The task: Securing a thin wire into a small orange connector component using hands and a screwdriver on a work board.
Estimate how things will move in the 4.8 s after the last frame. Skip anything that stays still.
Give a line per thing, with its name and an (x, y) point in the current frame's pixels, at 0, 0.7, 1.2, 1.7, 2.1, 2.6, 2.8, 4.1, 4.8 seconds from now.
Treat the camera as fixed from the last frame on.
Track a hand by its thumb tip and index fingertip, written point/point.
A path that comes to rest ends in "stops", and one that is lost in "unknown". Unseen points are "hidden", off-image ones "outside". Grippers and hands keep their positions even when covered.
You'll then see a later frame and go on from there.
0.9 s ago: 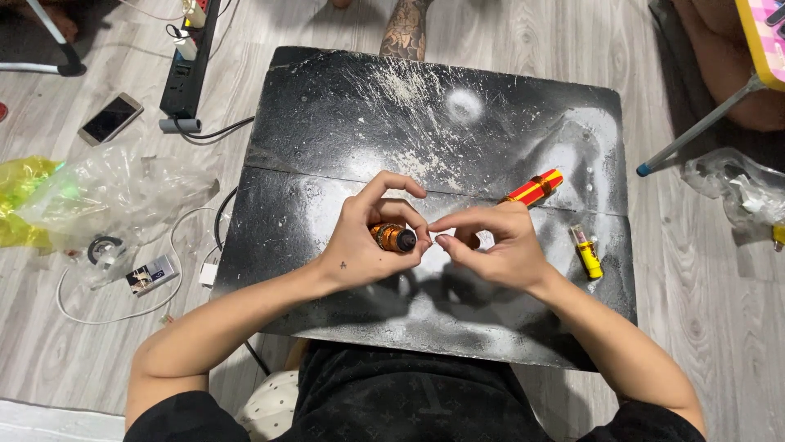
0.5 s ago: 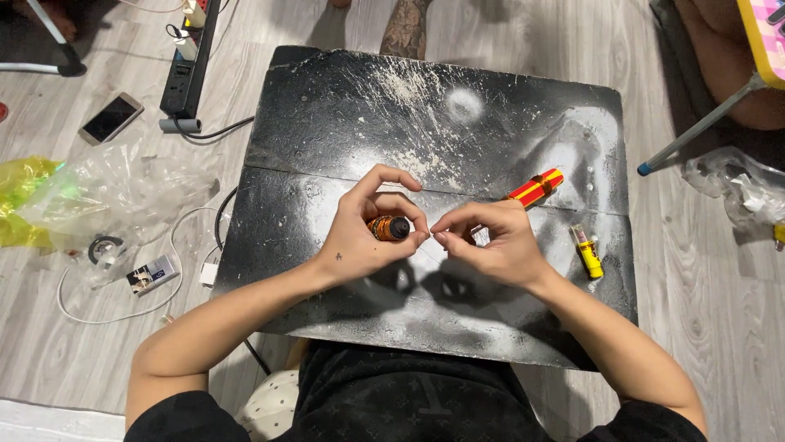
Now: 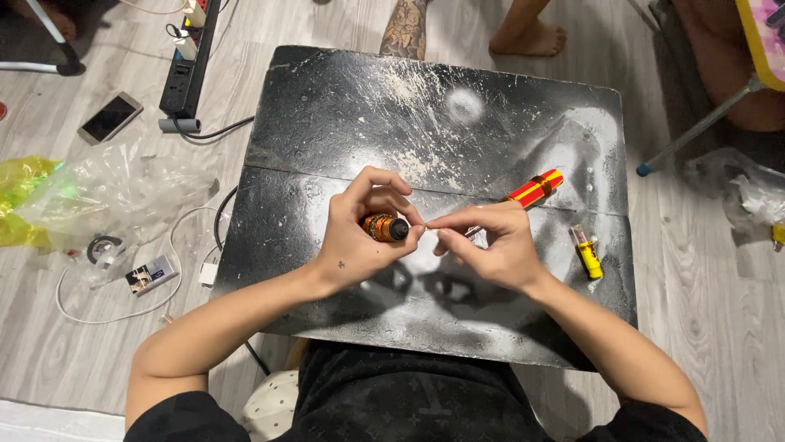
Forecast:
orange metal cylindrical connector: (384, 227) (385, 232) (369, 208) (378, 207) (390, 192) (427, 254) (409, 231) (407, 222) (398, 201)
tiny thin metal wire piece: (426, 227) (425, 219) (420, 215) (426, 201) (448, 187) hidden hidden hidden (451, 192)
left hand: (420, 226)/(407, 191) (419, 228)/(422, 209) (408, 206)/(403, 190) (417, 204)/(411, 185) (407, 208)/(397, 162) (433, 276)/(441, 212) (434, 246)/(435, 186) (424, 236)/(436, 202) (417, 203)/(427, 185)
right hand: (438, 231)/(433, 229) (437, 224)/(428, 216) (437, 226)/(431, 222) (443, 207)/(436, 199) (453, 192)/(445, 183) (461, 178)/(459, 174) (442, 211)/(443, 206) (434, 210)/(433, 209) (462, 189)/(458, 190)

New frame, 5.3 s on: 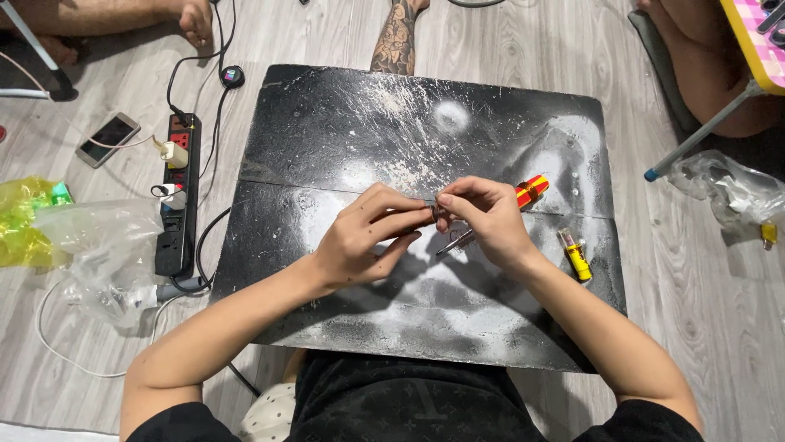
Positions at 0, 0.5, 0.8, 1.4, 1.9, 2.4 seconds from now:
tiny thin metal wire piece: (437, 205) (430, 213) (430, 207) (435, 230) (435, 223) (436, 215)
left hand: (419, 227)/(430, 214) (414, 223)/(421, 219) (408, 215)/(418, 206) (415, 231)/(423, 234) (408, 219)/(419, 213) (415, 228)/(418, 211)
right hand: (441, 196)/(439, 196) (434, 214)/(433, 211) (435, 211)/(434, 211) (440, 228)/(438, 226) (432, 214)/(434, 217) (438, 216)/(442, 218)

